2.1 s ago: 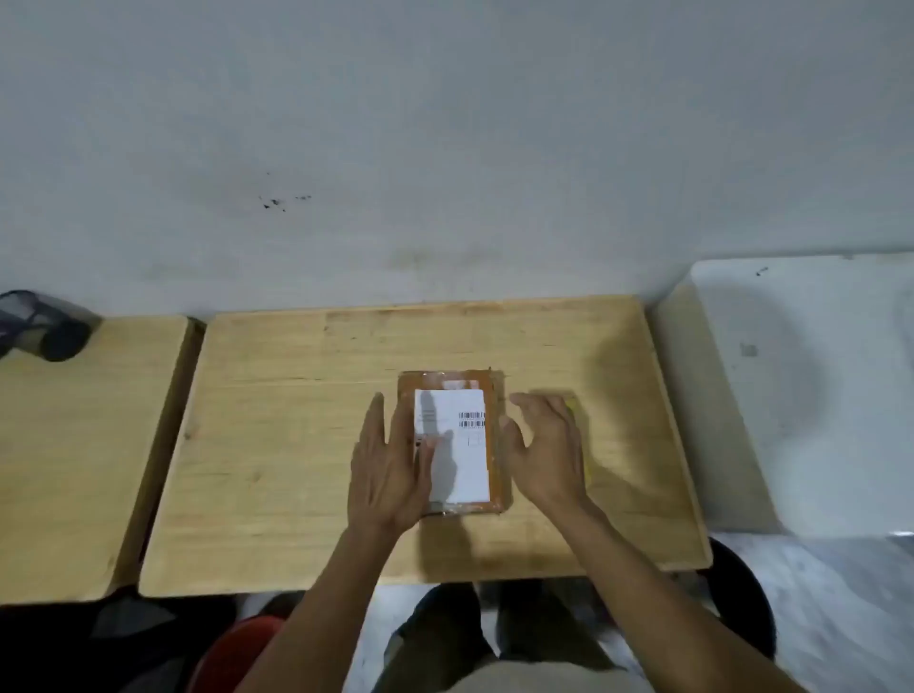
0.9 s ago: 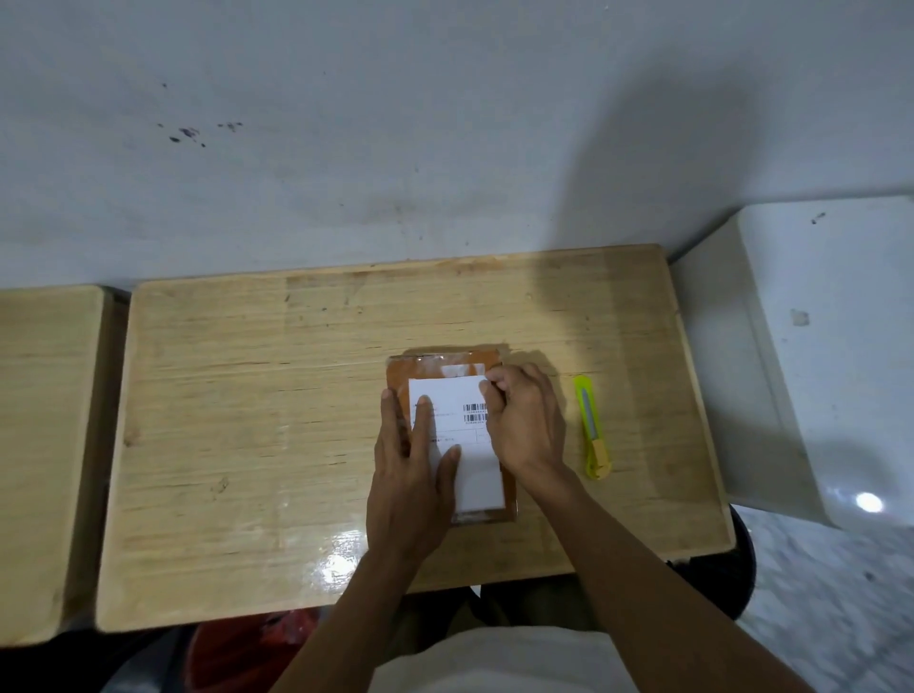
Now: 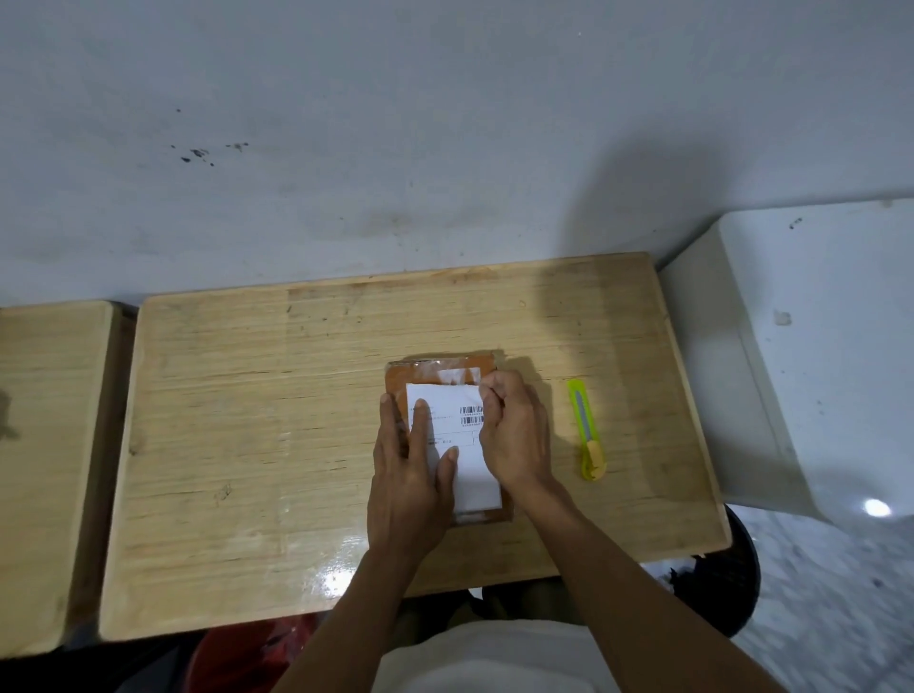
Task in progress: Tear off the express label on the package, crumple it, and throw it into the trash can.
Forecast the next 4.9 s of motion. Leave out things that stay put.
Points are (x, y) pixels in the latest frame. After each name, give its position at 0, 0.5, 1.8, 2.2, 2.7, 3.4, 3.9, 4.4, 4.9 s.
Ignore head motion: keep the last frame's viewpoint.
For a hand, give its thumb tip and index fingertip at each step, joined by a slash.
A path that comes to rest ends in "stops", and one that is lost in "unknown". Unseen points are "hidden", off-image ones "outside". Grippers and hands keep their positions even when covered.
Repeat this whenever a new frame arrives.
white shipping label: (454, 447) (454, 447) (456, 454) (458, 458) (462, 462) (492, 400) (528, 411) (566, 423) (566, 444)
left hand: (453, 453)/(418, 405) (451, 454)/(418, 402) (483, 478)/(398, 400) (504, 522)/(402, 414) (505, 525)/(403, 415) (491, 535)/(397, 415) (510, 446)/(454, 383) (525, 423)/(537, 404) (529, 424)/(539, 417)
right hand: (491, 390)/(486, 391) (488, 416)/(478, 393) (483, 421)/(484, 435) (485, 419)/(489, 441) (495, 431)/(492, 444) (548, 395)/(536, 398) (592, 386)/(595, 411) (629, 401)/(632, 392) (616, 427)/(614, 396)

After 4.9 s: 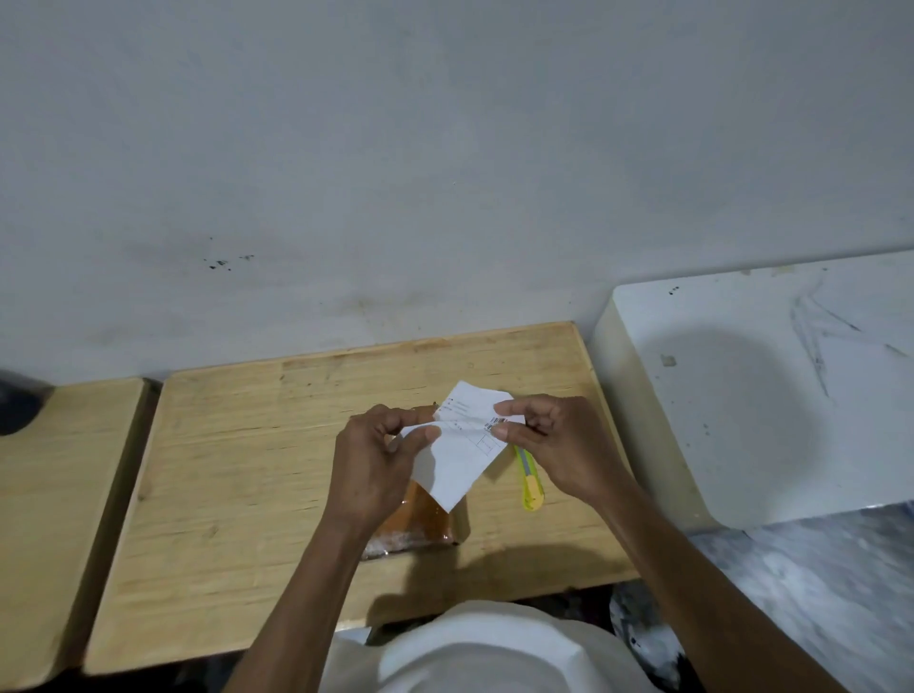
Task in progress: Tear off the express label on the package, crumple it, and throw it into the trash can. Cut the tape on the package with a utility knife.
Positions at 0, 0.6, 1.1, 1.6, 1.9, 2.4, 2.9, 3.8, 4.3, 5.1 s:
white shipping label: (460, 442) (461, 439) (477, 434) (464, 421) (468, 420) (480, 407) (526, 441) (800, 661) (791, 647) hidden
torn piece of white label: hidden hidden hidden hidden hidden (576, 395) (620, 469) outside (796, 666) hidden
left hand: (432, 428)/(435, 419) (434, 410)/(436, 418) (454, 400)/(464, 405) (439, 391)/(441, 397) (454, 386)/(456, 393) (461, 383)/(467, 384) (522, 408)/(522, 413) (818, 629)/(817, 636) (804, 615)/(778, 590) (694, 614)/(678, 579)
right hand: (496, 427)/(496, 406) (489, 408)/(486, 411) (494, 389)/(485, 399) (478, 374)/(472, 367) (478, 381)/(472, 377) (599, 369)/(589, 376) (654, 450)/(647, 456) outside (834, 664)/(843, 673) (751, 628)/(758, 611)

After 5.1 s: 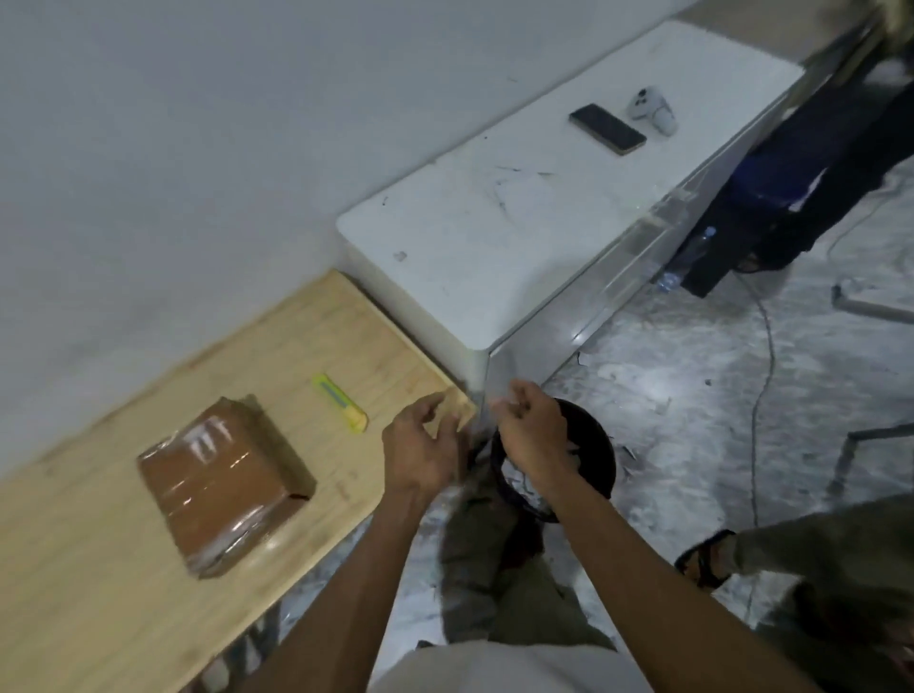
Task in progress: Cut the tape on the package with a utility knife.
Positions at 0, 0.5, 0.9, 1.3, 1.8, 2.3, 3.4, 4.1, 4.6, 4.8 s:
yellow-green utility knife: (341, 402) (341, 402) (341, 402) (336, 395) (331, 398) (271, 376) (181, 412) (197, 409) (211, 394) (224, 388)
left hand: (455, 411)/(444, 398) (234, 555)/(229, 538) (201, 514)/(178, 509) (255, 456)/(185, 461) (252, 443)/(184, 462) stops
right hand: (499, 397)/(506, 386) (313, 512)/(319, 486) (281, 463)/(282, 439) (332, 396)/(338, 378) (331, 405)/(333, 396) (266, 380)/(260, 376) (176, 400)/(151, 403) (205, 396)/(165, 401) (212, 383)/(179, 385) (222, 377)/(192, 382)

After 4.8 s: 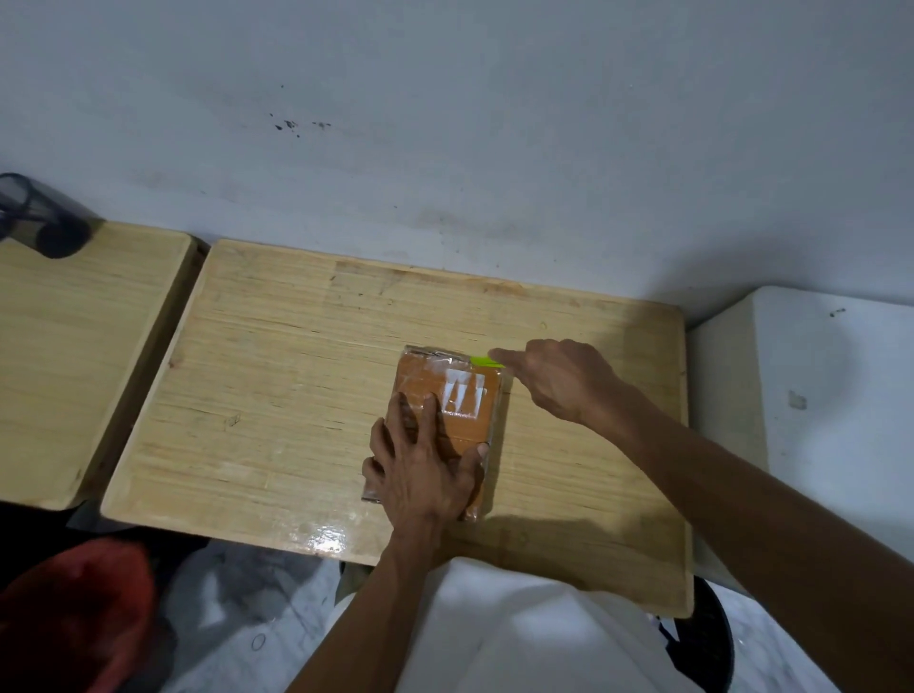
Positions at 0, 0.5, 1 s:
yellow-green utility knife: (504, 363) (553, 372) (544, 368)
right hand: (518, 363)/(491, 339) (564, 372)/(539, 350) (548, 374)/(537, 356)

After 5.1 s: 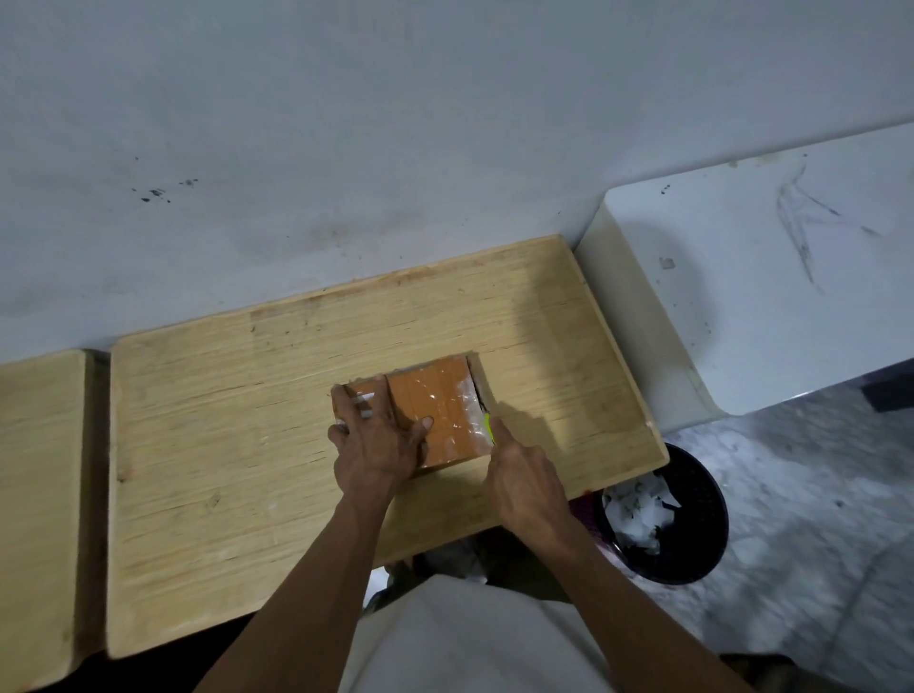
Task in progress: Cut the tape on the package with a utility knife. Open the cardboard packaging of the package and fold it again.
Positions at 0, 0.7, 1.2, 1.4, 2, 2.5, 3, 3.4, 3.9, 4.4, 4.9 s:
brown taped cardboard package: (413, 417) (419, 419) (420, 418) (421, 417) (420, 415) (411, 422) (405, 429) (402, 415) (402, 377) (409, 408) (411, 421)
yellow-green utility knife: (494, 439) (531, 394) (543, 371) (547, 366) (547, 373) (552, 383) stops
left hand: (429, 423)/(383, 378) (430, 425)/(382, 381) (432, 422)/(380, 381) (433, 420)/(380, 381) (431, 419)/(378, 377) (397, 430)/(334, 404) (373, 446)/(335, 419) (341, 399)/(353, 406) (350, 352)/(322, 361) (410, 448)/(352, 413) (411, 480)/(356, 451)
right hand: (497, 458)/(493, 409) (535, 396)/(533, 383) (549, 381)/(554, 336) (552, 379)/(557, 334) (542, 376)/(556, 357) (463, 409)/(469, 369) (463, 407)/(465, 364) (476, 357)/(469, 357) (463, 307)/(453, 314) (449, 439)/(460, 394) (454, 462)/(466, 414)

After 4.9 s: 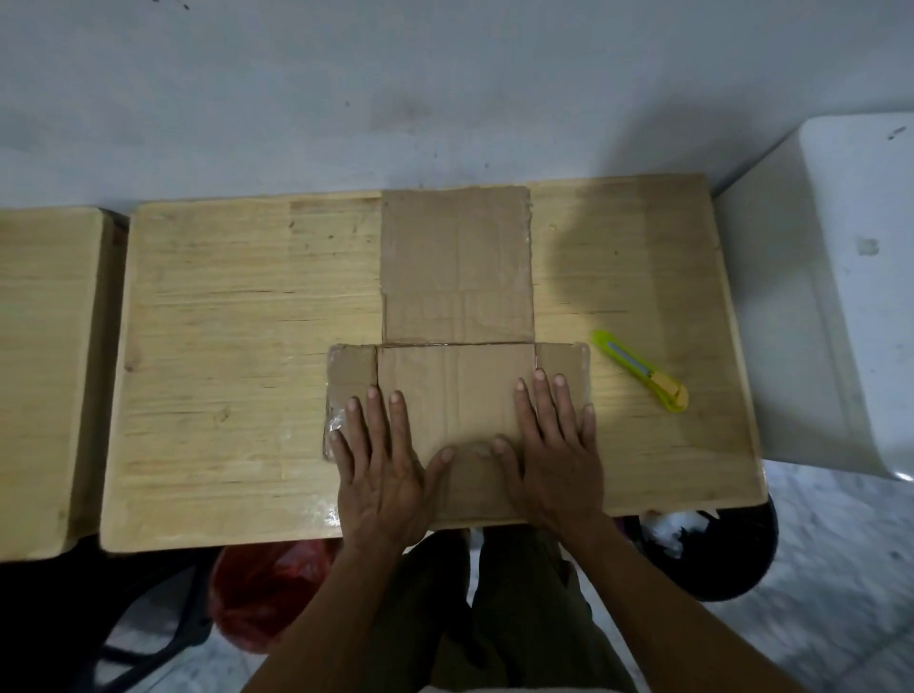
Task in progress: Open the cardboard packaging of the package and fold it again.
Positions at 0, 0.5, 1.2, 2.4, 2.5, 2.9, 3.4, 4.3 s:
brown taped cardboard package: (458, 379) (458, 377) (455, 376) (455, 363) (454, 363) (456, 361) (461, 388) (469, 431)
left hand: (446, 449)/(388, 398) (387, 404)/(328, 375) (418, 407)/(369, 365) (406, 363)/(393, 326) (410, 365)/(373, 315) (410, 356)/(360, 309) (341, 290)/(393, 303) (439, 385)/(418, 342)
right hand: (500, 439)/(527, 385) (571, 402)/(598, 369) (523, 391)/(557, 342) (507, 334)/(529, 302) (504, 333)/(540, 297) (509, 327)/(554, 287) (582, 277)/(538, 284) (483, 395)/(511, 338)

